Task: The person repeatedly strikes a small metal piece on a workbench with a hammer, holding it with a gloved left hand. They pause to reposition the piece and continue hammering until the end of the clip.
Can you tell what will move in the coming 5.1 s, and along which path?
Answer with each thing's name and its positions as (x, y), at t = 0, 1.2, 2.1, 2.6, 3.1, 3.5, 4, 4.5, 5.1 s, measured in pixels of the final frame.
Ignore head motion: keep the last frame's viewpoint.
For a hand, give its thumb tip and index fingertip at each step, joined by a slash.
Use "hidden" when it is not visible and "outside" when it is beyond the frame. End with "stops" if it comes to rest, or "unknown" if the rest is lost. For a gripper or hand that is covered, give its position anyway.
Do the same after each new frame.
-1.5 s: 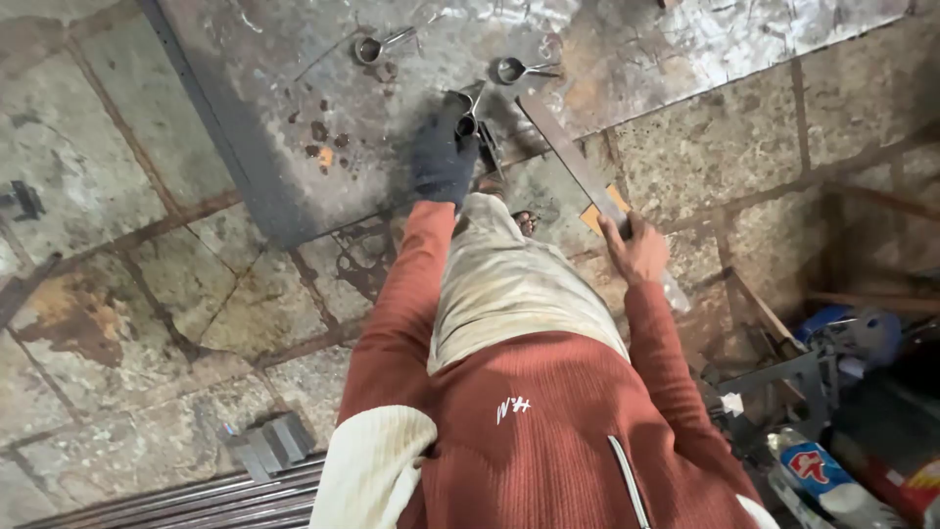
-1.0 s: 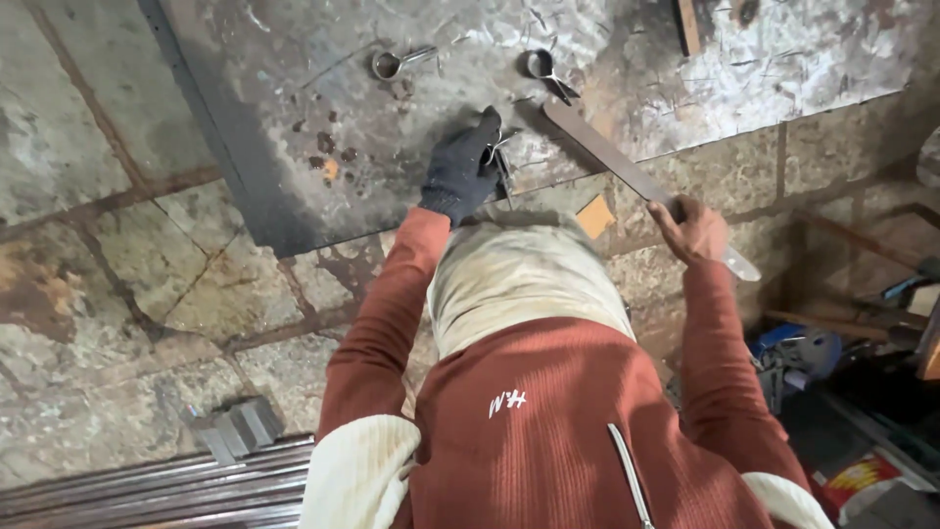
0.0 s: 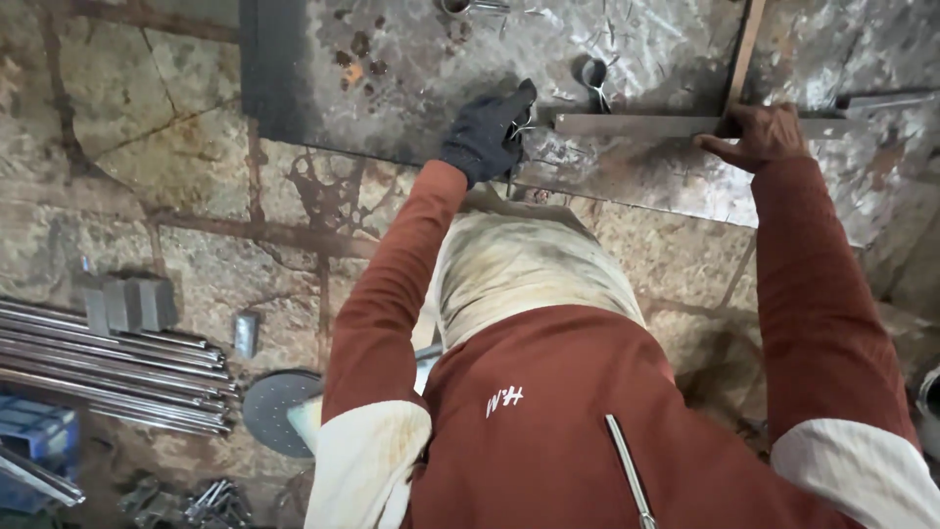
long flat steel bar tool: (705, 128) (688, 148) (682, 145) (705, 136) (705, 161) (667, 206) (617, 249) (598, 246) (601, 253)
small looped metal clamp: (521, 121) (524, 126) (540, 122) (542, 128) (547, 119) (545, 128) (540, 135) (532, 133) (532, 133)
left hand: (515, 142)/(531, 84) (506, 142)/(520, 113) (525, 133)/(541, 101) (537, 145)/(550, 99) (546, 132)/(562, 78) (540, 141)/(557, 91) (538, 151)/(552, 96) (564, 231)/(600, 186) (587, 199)/(601, 189)
right hand: (696, 145)/(728, 138) (682, 166)/(716, 154) (677, 158)/(718, 154) (649, 149)/(698, 143) (650, 163)/(694, 163) (628, 196)/(660, 197) (589, 231)/(613, 257) (574, 237)/(595, 257) (582, 246)/(600, 267)

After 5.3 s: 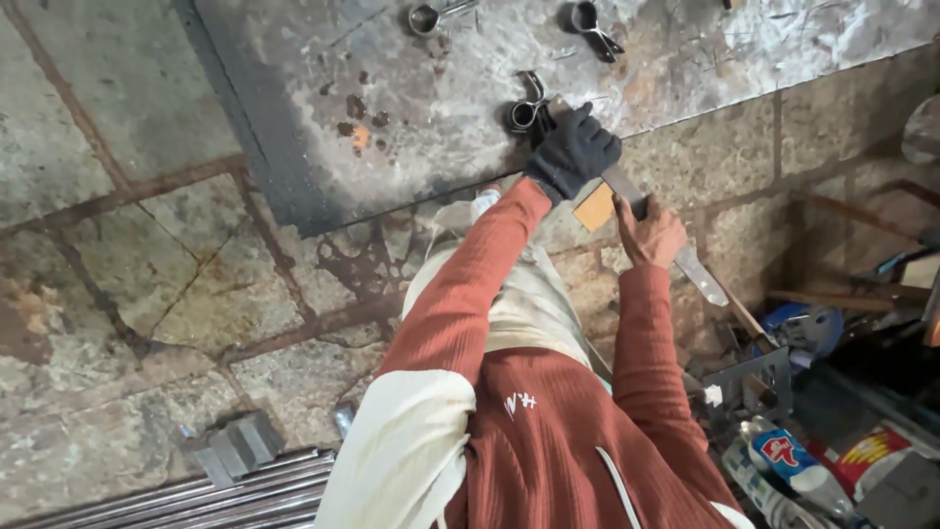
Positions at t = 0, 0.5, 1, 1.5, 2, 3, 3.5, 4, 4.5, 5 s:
long flat steel bar tool: (639, 201) (626, 210) (635, 243) (616, 262) (614, 259) (629, 207) (635, 200) (627, 191) (647, 167) (635, 182)
small looped metal clamp: (530, 100) (530, 100) (530, 100) (530, 100) (525, 116) (514, 104) (511, 108) (524, 108) (522, 111) (529, 114)
left hand: (606, 150)/(610, 146) (602, 150)/(617, 142) (528, 200)/(524, 155) (535, 149)/(515, 86) (536, 144)/(534, 100) (516, 140)/(506, 75) (505, 128)/(502, 72) (519, 135)/(514, 75) (518, 136)/(519, 74) (513, 129)/(517, 69)
right hand: (614, 199)/(643, 212) (607, 208)/(630, 223) (617, 241)/(638, 250) (606, 259)/(613, 279) (605, 259)/(617, 272) (613, 208)/(636, 221) (615, 202)/(639, 207) (609, 193)/(633, 205) (621, 168)/(650, 177) (619, 188)/(643, 188)

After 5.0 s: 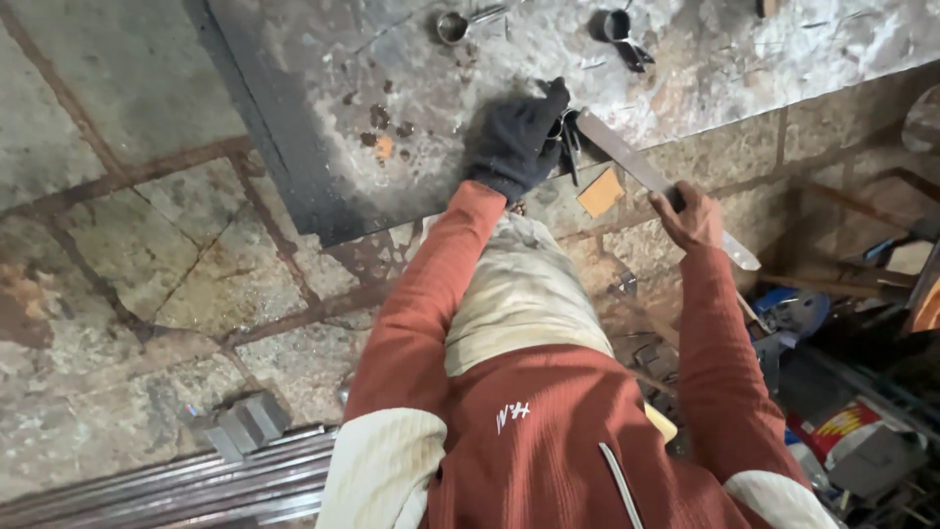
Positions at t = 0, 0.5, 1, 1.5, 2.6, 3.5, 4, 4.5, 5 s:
long flat steel bar tool: (667, 191) (667, 193) (658, 182) (653, 196) (667, 241) (714, 322) (714, 290) (766, 292) (841, 275)
small looped metal clamp: (564, 118) (553, 112) (555, 113) (563, 107) (575, 112) (590, 126) (559, 105) (528, 83) (542, 89)
left hand: (552, 141)/(565, 80) (546, 144)/(555, 84) (545, 144)/(554, 79) (554, 138)/(563, 70) (566, 142)/(579, 84) (587, 151)/(584, 112) (553, 86)/(596, 46) (521, 93)/(518, 49) (529, 104)/(523, 85)
right hand: (650, 196)/(675, 197) (659, 200)/(682, 208) (649, 187)/(675, 191) (637, 196)/(661, 207) (624, 218)/(645, 235) (665, 298)/(676, 312) (668, 267)/(678, 269) (700, 258)/(709, 269) (734, 204)/(749, 205)

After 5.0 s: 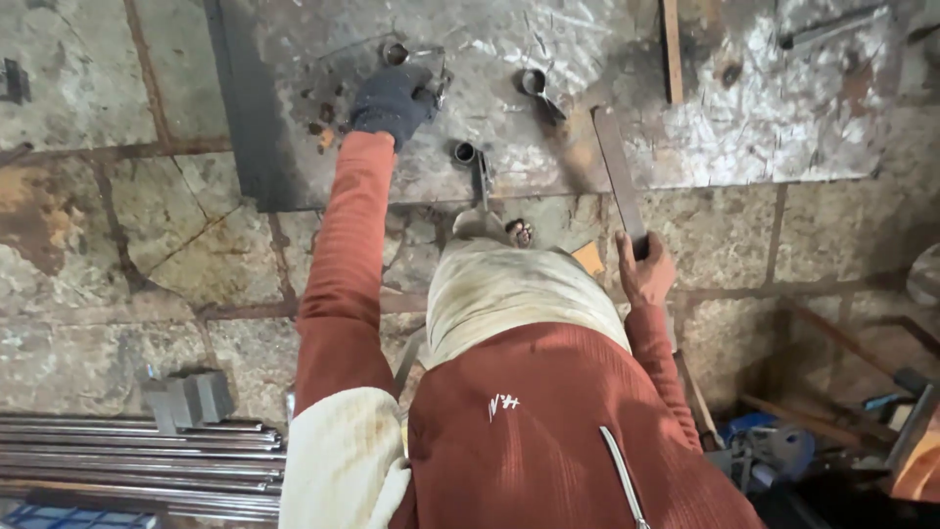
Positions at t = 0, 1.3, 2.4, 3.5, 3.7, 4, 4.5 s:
long flat steel bar tool: (634, 231) (600, 116) (601, 88) stops
steel-handled hammer: hidden outside (776, 1) (558, 127) (555, 91) (557, 123) (554, 135)
small looped metal clamp: (439, 85) (431, 100) (444, 134) (478, 106) (478, 98) (480, 109) (473, 116)
left hand: (428, 97)/(425, 80) (418, 104)/(409, 87) (439, 138)/(434, 130) (465, 125)/(464, 111) stops
right hand: (621, 234)/(640, 243) (654, 191)/(669, 161) (773, 26)/outside (565, 148)/(575, 122) (567, 128)/(572, 111) (570, 138)/(583, 129) (567, 154)/(578, 138)

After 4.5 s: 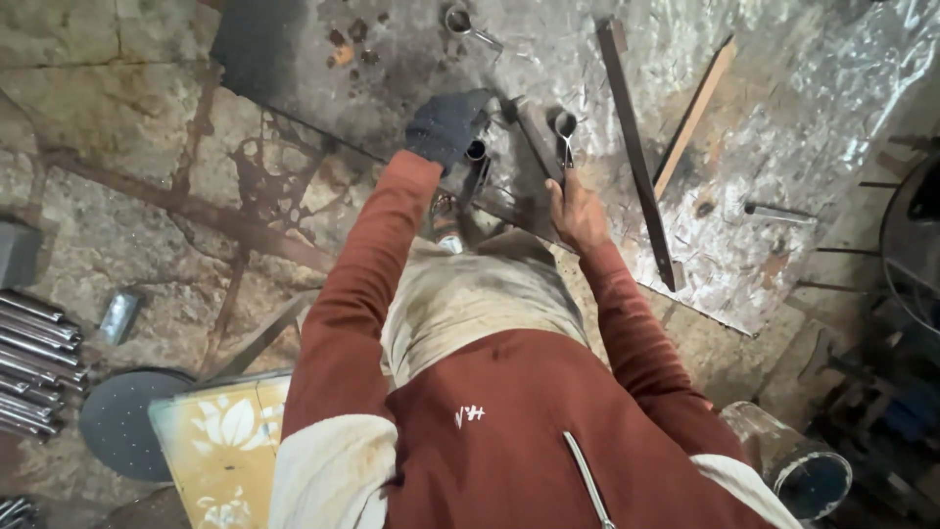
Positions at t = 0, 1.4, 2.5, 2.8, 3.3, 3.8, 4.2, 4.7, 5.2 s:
steel-handled hammer: (552, 166) (565, 183) (584, 206) (614, 209) (612, 212) (611, 214) (611, 213) (615, 217) (621, 219)
small looped metal clamp: (489, 115) (511, 106) (515, 106) (515, 106) (495, 104) (463, 106) (468, 110) (477, 109) (494, 115)
left hand: (485, 119)/(482, 104) (513, 96)/(502, 82) (514, 99)/(517, 72) (509, 84)/(510, 80) (487, 78)/(489, 76) (457, 94)/(456, 76) (462, 120)/(464, 102) (475, 94)/(462, 91) (481, 99)/(479, 97)
right hand: (552, 186)/(566, 175) (557, 198)/(565, 199) (573, 217)/(589, 213) (590, 217)/(613, 201) (589, 215)/(607, 193) (593, 215)/(609, 193) (592, 214)/(611, 193) (594, 219)/(611, 196) (581, 214)/(622, 187)

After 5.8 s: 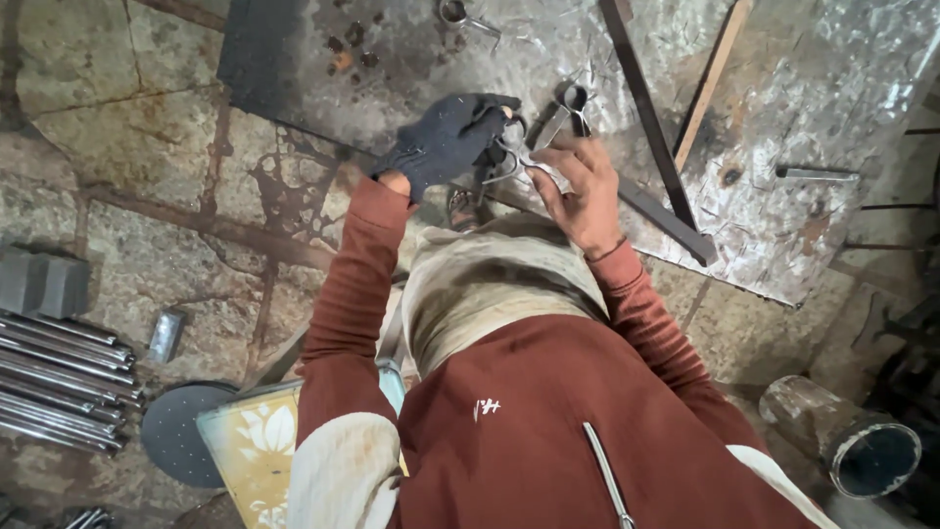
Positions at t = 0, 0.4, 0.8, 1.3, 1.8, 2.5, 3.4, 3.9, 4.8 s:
steel-handled hammer: (629, 193) (629, 193) (629, 193) (629, 193) (629, 193) (626, 180) (584, 179) (590, 170) (559, 165)
small looped metal clamp: (513, 147) (556, 128) (546, 170) (531, 93) (510, 83) (506, 67) (493, 82) (482, 115) (482, 117)
left hand: (502, 116)/(511, 108) (514, 178)/(515, 123) (500, 187)/(518, 161) (464, 112)/(464, 86) (475, 95)/(472, 58) (506, 62)/(505, 48) (498, 79)/(502, 57) (468, 114)/(468, 94) (469, 123)/(482, 103)
right hand: (531, 177)/(537, 151) (557, 168)/(566, 156) (587, 162)/(583, 122) (537, 104)/(539, 70) (520, 93)/(514, 63) (601, 193)/(622, 172) (567, 206)/(579, 198) (572, 199)/(582, 198) (553, 204)/(568, 188)

